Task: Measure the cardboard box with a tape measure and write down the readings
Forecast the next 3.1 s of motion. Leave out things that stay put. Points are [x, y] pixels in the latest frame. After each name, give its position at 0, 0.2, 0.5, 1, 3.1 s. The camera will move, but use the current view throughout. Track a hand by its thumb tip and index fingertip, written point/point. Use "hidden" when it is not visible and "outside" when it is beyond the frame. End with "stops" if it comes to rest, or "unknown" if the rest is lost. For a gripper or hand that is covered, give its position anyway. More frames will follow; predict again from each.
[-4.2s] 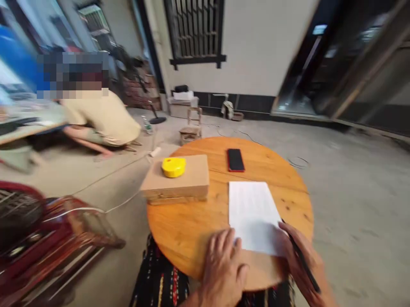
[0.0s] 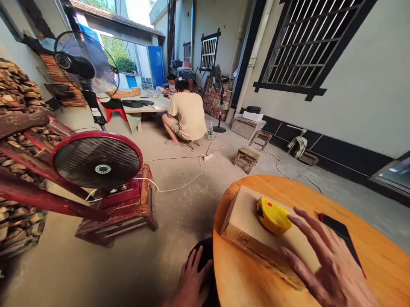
yellow tape measure: [274, 216] [272, 215] [355, 243] [377, 285] hidden
brown cardboard box: [272, 237] [272, 237] [272, 237] [278, 225] [291, 260]
left hand: [201, 290]/[212, 262] [211, 278]/[217, 250] [198, 243]/[198, 227] [245, 222]/[245, 205] [245, 236]/[228, 205]
right hand: [278, 239]/[279, 211] [261, 219]/[267, 200] [340, 241]/[325, 227] [382, 293]/[353, 264] unknown

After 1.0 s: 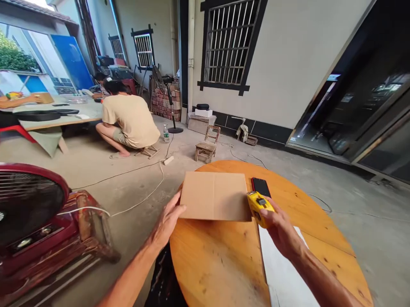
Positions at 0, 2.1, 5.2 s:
yellow tape measure: [260, 207] hidden [278, 263]
brown cardboard box: [215, 197] [219, 217] [219, 215]
left hand: [186, 205]/[188, 191] [182, 216]/[170, 197] [191, 227]/[185, 211]

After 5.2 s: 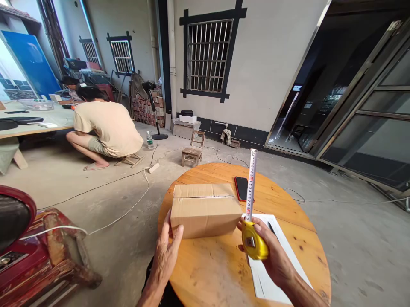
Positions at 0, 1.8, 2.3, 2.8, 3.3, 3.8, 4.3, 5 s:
yellow tape measure: [254, 241] hidden hidden [243, 280] [202, 202] [202, 194] stops
brown cardboard box: [205, 211] [202, 211] [201, 201] stops
black pen: [272, 230] [272, 230] [272, 230] [272, 230] [272, 230] [272, 230] [295, 246] [305, 269]
left hand: [180, 225]/[174, 211] [180, 224]/[175, 205] [163, 222]/[161, 209] [192, 243]/[190, 237] [180, 230]/[181, 212] [179, 207]/[181, 200] outside/[272, 295] outside/[265, 299]

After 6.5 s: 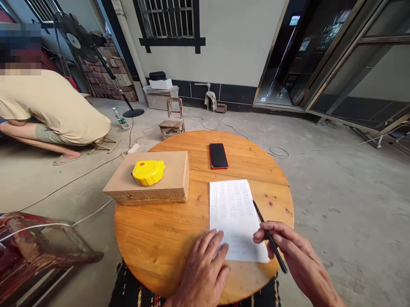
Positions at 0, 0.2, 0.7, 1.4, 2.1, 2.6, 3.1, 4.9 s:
black pen: [270, 236] [294, 252] [254, 225] [247, 225] [244, 224] [243, 224] [246, 224] hidden
left hand: [222, 262]/[230, 248] [222, 262]/[229, 246] [214, 243]/[226, 236] [218, 242]/[226, 233] [218, 238]/[226, 231] stops
right hand: [274, 233]/[262, 228] [281, 245]/[278, 237] [243, 221]/[237, 215] [230, 217]/[225, 220] stops

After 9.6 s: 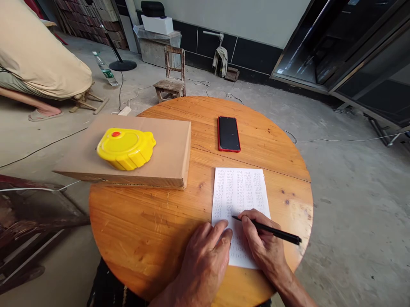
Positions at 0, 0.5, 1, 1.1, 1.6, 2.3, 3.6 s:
yellow tape measure: [126, 148] [126, 148] [126, 148] [126, 148] [126, 148] [126, 148] [142, 123]
black pen: [266, 229] [277, 230] [307, 241] [312, 263] [286, 259] [295, 284] hidden
left hand: [222, 240]/[233, 231] [222, 241]/[233, 232] [220, 242]/[233, 235] [221, 245]/[233, 238] [220, 259]/[227, 244] [256, 296]/[258, 258] [229, 253]/[228, 249]
right hand: [244, 217]/[238, 222] [251, 216]/[245, 219] [278, 227]/[271, 216] [286, 243]/[278, 229] [278, 249]/[269, 232] [282, 269]/[276, 251] [100, 134]/[131, 120]

